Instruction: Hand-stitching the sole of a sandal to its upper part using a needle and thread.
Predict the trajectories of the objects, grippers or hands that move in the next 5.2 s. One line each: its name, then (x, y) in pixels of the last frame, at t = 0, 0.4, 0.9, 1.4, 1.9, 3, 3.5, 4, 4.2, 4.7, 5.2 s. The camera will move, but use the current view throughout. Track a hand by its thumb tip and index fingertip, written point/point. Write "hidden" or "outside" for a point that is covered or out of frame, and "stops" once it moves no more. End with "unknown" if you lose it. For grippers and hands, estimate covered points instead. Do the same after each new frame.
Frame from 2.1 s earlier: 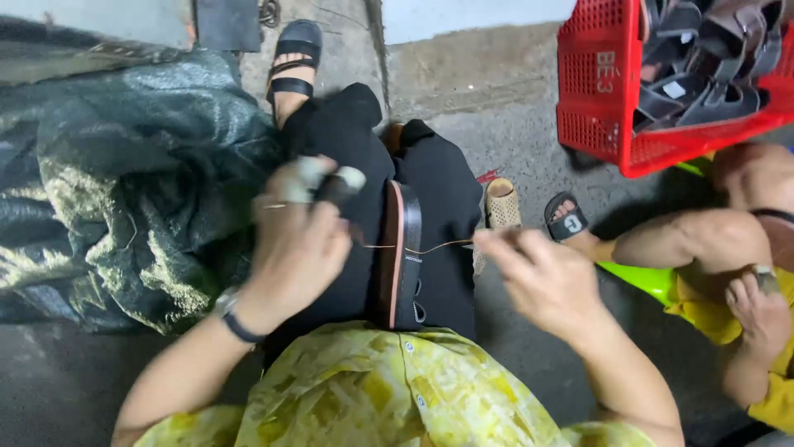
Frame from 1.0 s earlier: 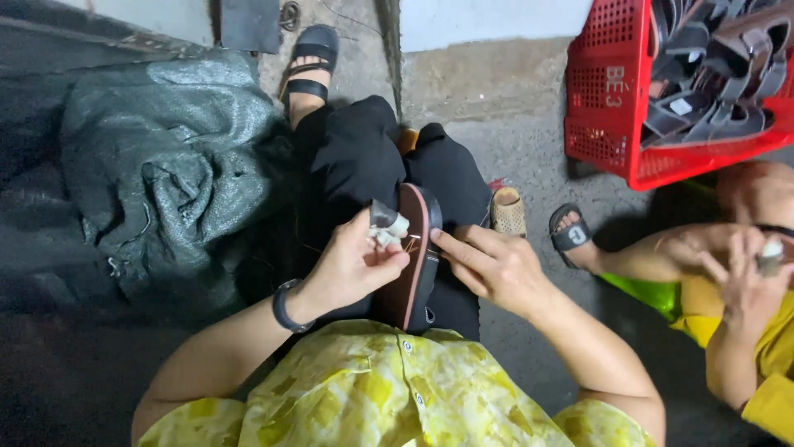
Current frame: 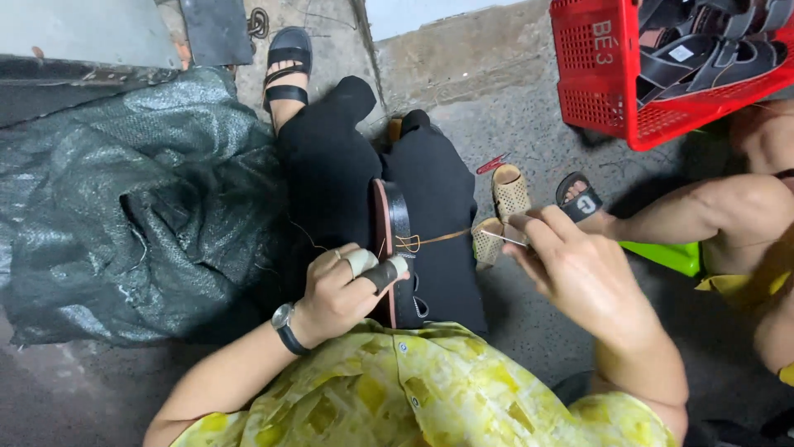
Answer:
black sandal with brown sole: (396, 252) (406, 266) (399, 261) (396, 259) (396, 245) (388, 253) (398, 261) (396, 248) (398, 254) (399, 242) (399, 253)
stitching awl with green handle: (509, 240) (473, 254) (421, 254) (425, 256) (430, 259) (398, 227) hidden hidden hidden (431, 242) (413, 233)
orange thread: (437, 238) (439, 237) (412, 248) (436, 221) (371, 189) (446, 193) (439, 221) (446, 220) (442, 214) (368, 173) (388, 225)
left hand: (405, 266)/(399, 259) (423, 267)/(414, 229) (412, 271)/(381, 223) (368, 268)/(357, 276) (350, 103)/(354, 140) (374, 238)/(377, 221) (410, 234)/(393, 232) (397, 267)/(395, 254) (384, 261)/(352, 223) (327, 89)/(361, 110) (396, 240)/(384, 194)
right hand: (507, 250)/(518, 226) (472, 269)/(487, 250) (437, 264)/(435, 264) unknown

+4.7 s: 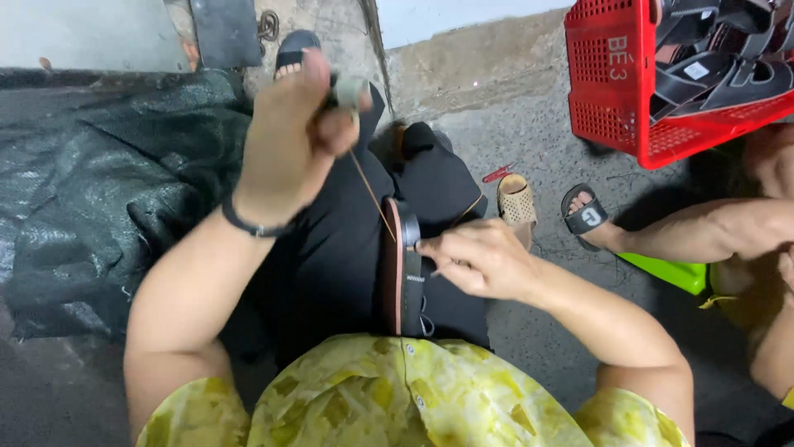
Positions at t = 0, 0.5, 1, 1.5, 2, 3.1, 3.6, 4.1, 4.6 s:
black sandal with brown sole: (404, 267) (404, 277) (394, 279) (406, 281) (407, 284) (404, 289) (410, 304) (413, 354) (393, 317)
stitching awl with green handle: (438, 271) (420, 260) (401, 249) (440, 293) hidden hidden (408, 263) (406, 285) (403, 305)
orange thread: (376, 201) (394, 250) (392, 256) (437, 261) (461, 239) (385, 262) (394, 271) (299, 351) (452, 293)
left hand: (336, 116)/(370, 136) (401, 267)/(391, 219) (377, 262)/(377, 245) (417, 274)/(406, 278) (405, 294)/(384, 255) (395, 284)/(377, 246) (416, 285)/(396, 249) (429, 394)/(403, 360) (379, 332)/(386, 330)
right hand: (440, 264)/(431, 265) (443, 248)/(423, 238) (419, 258)/(416, 243) (480, 290)/(442, 279) unknown

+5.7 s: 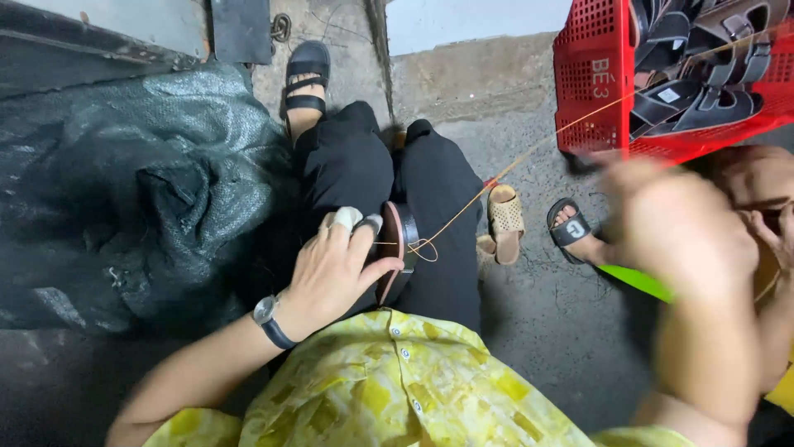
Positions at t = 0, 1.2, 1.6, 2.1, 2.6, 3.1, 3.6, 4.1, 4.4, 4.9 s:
black sandal with brown sole: (398, 251) (402, 234) (403, 241) (408, 234) (412, 227) (409, 248) (413, 242) (412, 263) (412, 281) (396, 280)
stitching awl with green handle: hidden (414, 227) (412, 230) (429, 234) (447, 238) (465, 241) (438, 256) (436, 281) (435, 295) (433, 315)
orange thread: (440, 231) hidden (416, 243) (448, 240) (461, 233) (434, 250) (359, 189) (400, 261) (410, 262) (311, 258)
left hand: (400, 261)/(370, 239) (415, 249)/(385, 240) (399, 244)/(396, 232) (431, 238)/(414, 242) (418, 276)/(407, 253) (383, 212)/(375, 243) outside (415, 286)/(400, 238) (435, 303)/(419, 253) (426, 361)/(422, 331)
right hand: (534, 226)/(539, 202) (436, 238)/(431, 234) (430, 245)/(425, 224) (498, 246)/(464, 230) (711, 189)/(675, 169) (452, 242)/(439, 217) (437, 246)/(427, 231) (461, 263)/(426, 243) (446, 276)/(437, 274) (431, 323)/(435, 305)

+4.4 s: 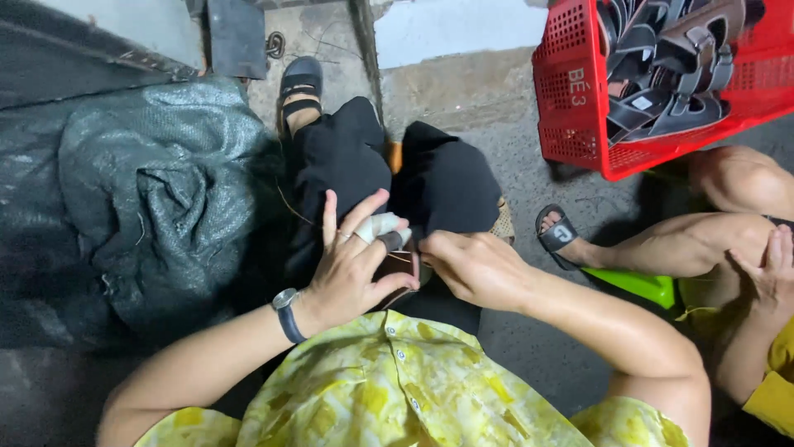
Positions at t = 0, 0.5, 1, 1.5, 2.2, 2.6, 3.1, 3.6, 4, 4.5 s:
black sandal with brown sole: (401, 264) (385, 264) (398, 240) (402, 239) (396, 221) (402, 232) (408, 239) (409, 233) (411, 243) (405, 233)
stitching awl with green handle: (423, 279) (422, 301) (412, 268) (416, 265) (412, 264) (410, 263) (441, 291) (442, 285) (443, 281) (425, 253)
orange thread: (399, 257) (303, 253) (349, 242) (349, 242) (302, 264) (399, 250) (418, 265) (444, 252) (417, 268) (383, 245)
left hand: (423, 285)/(406, 236) (416, 341)/(410, 309) unknown
right hand: (433, 259)/(424, 257) (421, 309)/(424, 291) (414, 273)/(409, 262) (417, 273)/(416, 261) (431, 262)/(430, 247) (425, 269)/(422, 261) (467, 290)/(441, 278) (576, 263)/(620, 223) (435, 270)/(429, 247) (443, 259)/(424, 243)

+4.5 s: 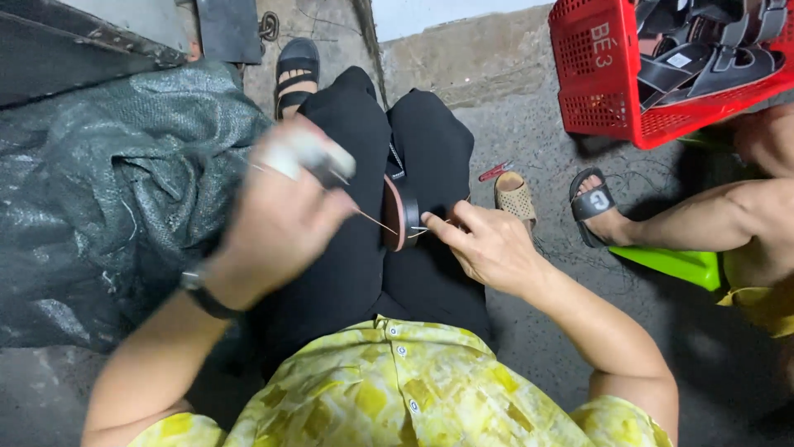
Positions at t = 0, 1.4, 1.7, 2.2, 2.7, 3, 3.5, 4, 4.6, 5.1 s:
black sandal with brown sole: (398, 205) (402, 206) (393, 215) (396, 246) (397, 221) (397, 231) (393, 233) (396, 226) (394, 230) (398, 251)
stitching awl with green handle: (426, 230) (432, 240) (434, 266) (436, 305) (425, 276) (417, 270) (406, 263) hidden hidden (422, 329)
orange thread: (378, 223) (421, 250) (448, 249) (417, 293) (379, 221) (402, 268) (389, 278) (418, 270) (445, 278) (410, 323)
left hand: (361, 179)/(320, 176) (413, 263)/(398, 277) (405, 298)/(397, 294) (387, 295)/(375, 297) (369, 108)/(362, 151) (372, 249)/(353, 228) (397, 290)/(375, 277) (403, 278)/(390, 267) (386, 317)/(374, 323) (383, 331)/(360, 335)
right hand: (446, 235)/(424, 218) (462, 248)/(437, 240) (718, 142)/(731, 120) (434, 294)/(426, 273) (418, 264)/(407, 237) (435, 268)/(417, 255) (421, 269)/(421, 261) (458, 275)/(430, 261) (623, 241)/(605, 233) (421, 331)/(417, 304)

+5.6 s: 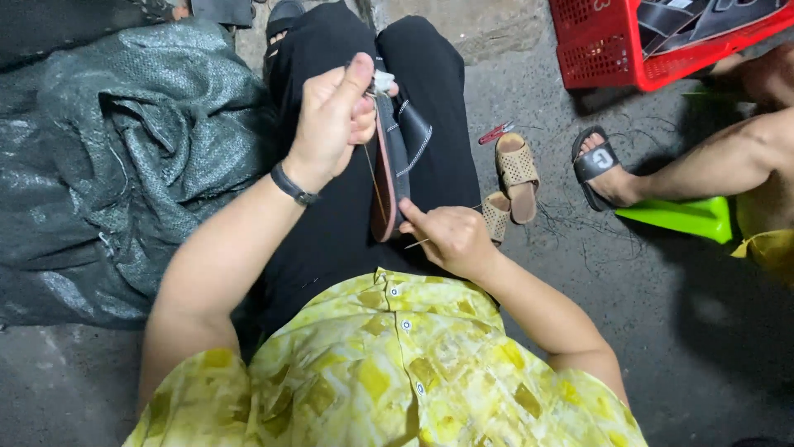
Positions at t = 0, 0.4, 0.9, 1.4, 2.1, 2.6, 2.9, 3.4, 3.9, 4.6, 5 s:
stitching awl with green handle: (418, 243) (413, 235) (408, 226) (433, 231) (472, 239) (418, 238) (470, 221) (416, 240) (417, 244) (418, 250) hidden
orange thread: (375, 184) (398, 235) (294, 202) (288, 236) (438, 248) (410, 240) (438, 242) (401, 239) (434, 221) (367, 196) (314, 201)
left hand: (361, 65)/(390, 100) (379, 225)/(371, 190) (398, 243)/(375, 225) (408, 245)/(394, 226) (416, 252)/(393, 251) (396, 259)/(382, 271) (423, 242)/(403, 242) (392, 259)/(379, 262) (382, 277)/(366, 265) (338, 69)/(365, 108) (389, 245)/(377, 206)
right hand: (405, 230)/(403, 204) (429, 232)/(415, 219) (419, 236)/(419, 230) (443, 250)/(423, 229) (485, 251)/(486, 248) (439, 240)/(430, 234) (476, 234)/(467, 224) (437, 245)/(429, 234) (586, 219)/(643, 156) (403, 233)/(398, 209) (423, 237)/(406, 221)

